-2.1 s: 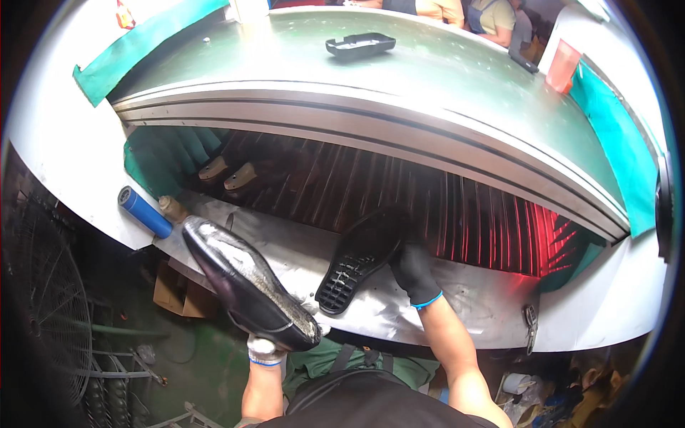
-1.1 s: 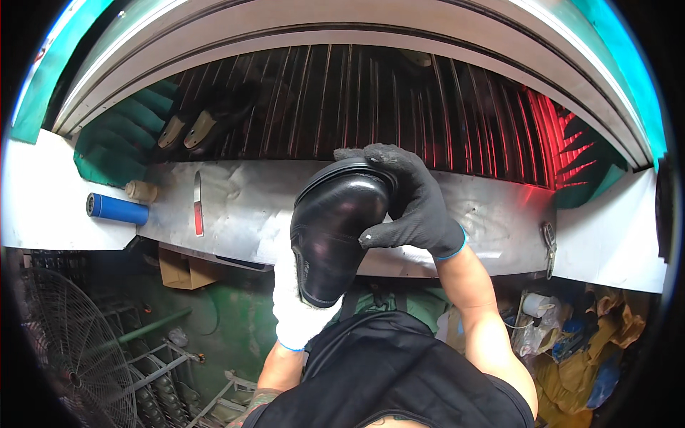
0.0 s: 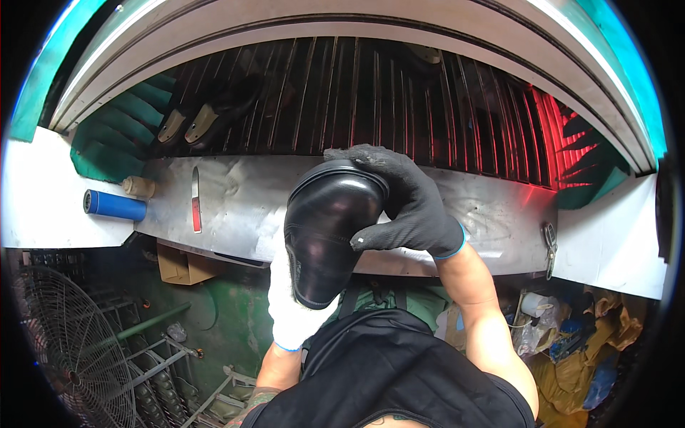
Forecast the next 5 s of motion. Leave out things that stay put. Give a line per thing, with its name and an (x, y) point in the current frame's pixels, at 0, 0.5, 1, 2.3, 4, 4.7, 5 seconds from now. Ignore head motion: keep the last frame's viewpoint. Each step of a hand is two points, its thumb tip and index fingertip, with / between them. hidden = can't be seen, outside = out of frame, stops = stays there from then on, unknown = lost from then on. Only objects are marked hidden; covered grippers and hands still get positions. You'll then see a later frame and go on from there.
black leather shoe upper on green last: (329, 235) (296, 234) (297, 239) (340, 252) (380, 221) (334, 190) (342, 182)
black rubber sole: (337, 169) (329, 207) (328, 213) (324, 237) (352, 230) (295, 204) (305, 201)
left hand: (333, 288)/(283, 241) (320, 316)/(297, 252) (313, 307)/(310, 251) (339, 249)/(320, 206) (345, 271)/(321, 240) (293, 196)/(272, 119) (304, 172)/(284, 108)
right hand: (355, 253)/(345, 153) (315, 236)/(300, 151) (321, 235)/(320, 174) (340, 287)/(334, 211) (407, 186)/(399, 167) (321, 221)/(349, 119) (328, 206)/(355, 121)

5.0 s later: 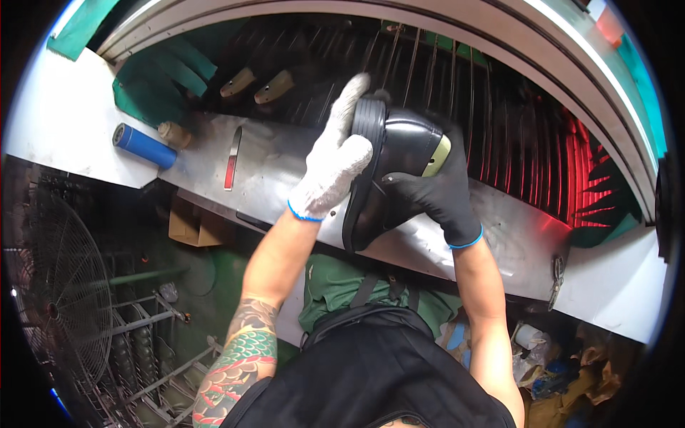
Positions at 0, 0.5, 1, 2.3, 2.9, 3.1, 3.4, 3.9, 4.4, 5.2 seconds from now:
black leather shoe upper on green last: (400, 160) (408, 155) (397, 198) (363, 210) (382, 229) (386, 237) (378, 228) (383, 219) (367, 235) (353, 248)
black rubber sole: (362, 171) (366, 166) (342, 183) (333, 179) (358, 232) (361, 240) (350, 230) (348, 200) (339, 186) (383, 248)
left hand: (371, 142)/(361, 82) (360, 131)/(351, 75) (367, 206)/(359, 116) (314, 237)/(310, 165) (345, 270)/(334, 233) (347, 254)/(347, 232) (339, 232)/(337, 216) (346, 184)/(321, 144) (315, 225)/(361, 172) (343, 287)/(341, 233)
right hand: (383, 180)/(419, 112) (387, 176)/(415, 120) (372, 246)/(410, 166) (373, 220)/(356, 181) (397, 270)/(367, 248) (396, 277)/(370, 251) (383, 281)/(366, 250) (396, 301)/(393, 241) (397, 306)/(403, 232) (394, 219)/(387, 228)

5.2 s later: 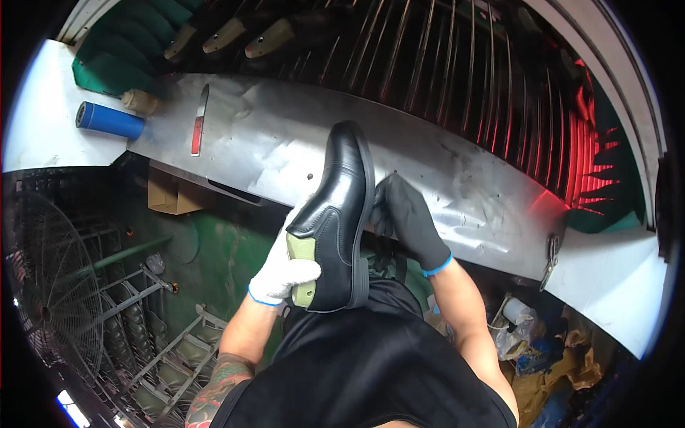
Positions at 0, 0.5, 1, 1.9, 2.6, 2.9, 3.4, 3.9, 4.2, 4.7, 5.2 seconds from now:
black leather shoe upper on green last: (332, 219) (336, 219) (337, 218) (328, 217) (345, 195) (319, 191) (380, 198) (367, 180) (335, 218) (364, 184) hidden
black rubber sole: (366, 219) (366, 222) (370, 219) (362, 217) (369, 215) (346, 217) (345, 189) (324, 178) (329, 172) (358, 138) hidden
left hand: (321, 268)/(318, 200) (325, 269)/(320, 195) (329, 261)/(327, 191) (321, 252)/(323, 195) (322, 234)/(316, 174) (341, 263)/(275, 198) (362, 279)/(361, 242) (308, 201)/(328, 131) (282, 166)/(318, 160) (327, 153)/(347, 118) (322, 182)/(316, 158)
right hand: (379, 185)/(371, 195) (376, 178)/(376, 200) (365, 192)/(373, 196) (355, 204)/(363, 204) (360, 231)/(364, 203) (337, 229)/(351, 194) (400, 243)/(379, 211) (398, 270)/(409, 193) (389, 277)/(385, 211) (421, 258)/(406, 174) (471, 50)/(473, 40)

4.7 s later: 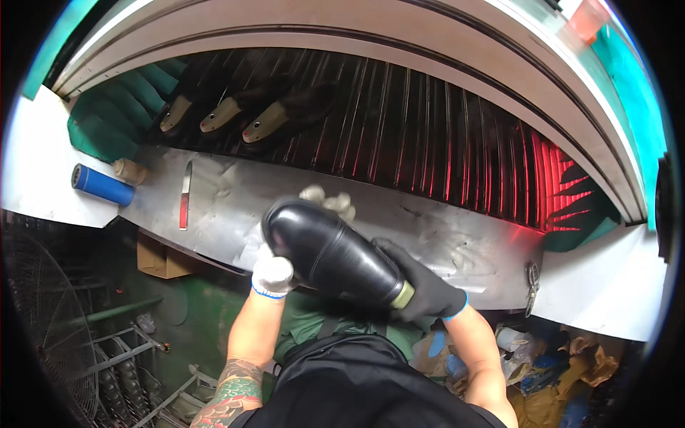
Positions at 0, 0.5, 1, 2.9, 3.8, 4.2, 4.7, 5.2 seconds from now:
black leather shoe upper on green last: (280, 116) (280, 116) (280, 116) (256, 222) (314, 268) (336, 262) (333, 263) (328, 265)
black rubber sole: hidden hidden hidden (393, 223) (353, 213) (359, 204) (354, 206) (344, 208)
left hand: (298, 236)/(315, 200) (301, 254)/(293, 233) (303, 257)/(298, 238) (243, 261)/(254, 216) (314, 314)/(264, 266) (327, 307)/(284, 261) (324, 309)/(294, 268) (319, 311)/(274, 261)
right hand: (393, 315)/(374, 242) (430, 110)/(433, 99) (331, 51)/(330, 40) (396, 209)/(390, 191) (372, 209)/(369, 165) (366, 278)/(376, 194) (363, 277)/(369, 196) (354, 282)/(348, 195)

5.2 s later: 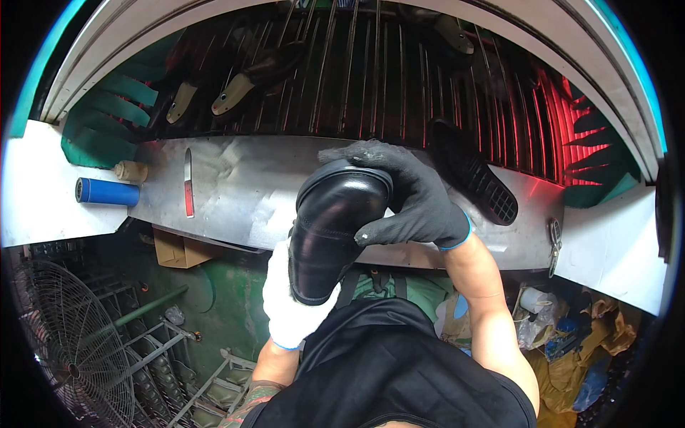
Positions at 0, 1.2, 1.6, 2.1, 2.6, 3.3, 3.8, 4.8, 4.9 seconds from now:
black leather shoe upper on green last: (334, 233) (289, 235) (306, 237) (317, 222) (343, 239) (309, 226) (374, 196) (345, 183) (345, 183)
black rubber sole: (342, 169) (325, 214) (348, 217) (295, 192) (316, 232) (279, 203) (340, 194) (286, 200) (290, 200)
left hand: (332, 283)/(278, 235) (316, 298)/(294, 236) (321, 313)/(281, 243) (294, 273)/(283, 247) (332, 273)/(310, 223) (317, 231)/(240, 159) (329, 256)/(294, 210) (238, 167)/(249, 120) (244, 167)/(253, 117)
right hand: (359, 249)/(340, 154) (328, 243)/(313, 181) (361, 191)/(318, 181) (367, 198)/(334, 182) (338, 264)/(328, 216) (328, 254)/(335, 198) (388, 162)/(384, 142) (319, 212)/(348, 122) (319, 211)/(349, 120)

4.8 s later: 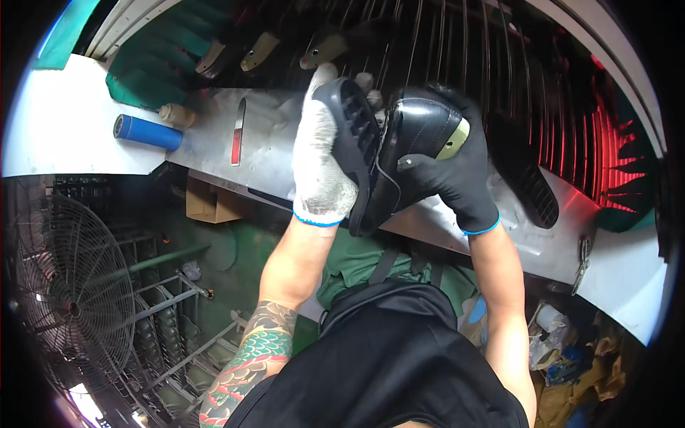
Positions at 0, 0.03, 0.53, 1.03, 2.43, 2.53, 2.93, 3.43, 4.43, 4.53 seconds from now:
black leather shoe upper on green last: (417, 144) (418, 145) (399, 178) (372, 272) (394, 191) (397, 179) (330, 215) (360, 210) (386, 191) (388, 192)
black rubber sole: (356, 150) (361, 150) (336, 163) (337, 257) (364, 196) (366, 194) (329, 175) (343, 161) (420, 197) (421, 197)
left hand: (317, 104)/(328, 69) (325, 104)/(333, 66) (356, 197)/(347, 87) (302, 292)/(327, 231) (357, 182)/(357, 187) (356, 181)/(353, 167) (263, 215)/(288, 153) (313, 158)/(355, 123) (378, 221)/(357, 184) (373, 222)/(362, 185)
right hand: (389, 167)/(426, 88) (389, 166)/(427, 87) (372, 237)/(398, 136) (376, 277)/(368, 239) (401, 261)/(394, 208) (404, 260)/(405, 190) (383, 269)/(364, 209) (407, 265)/(400, 182) (416, 190)/(420, 197) (416, 207)/(416, 211)

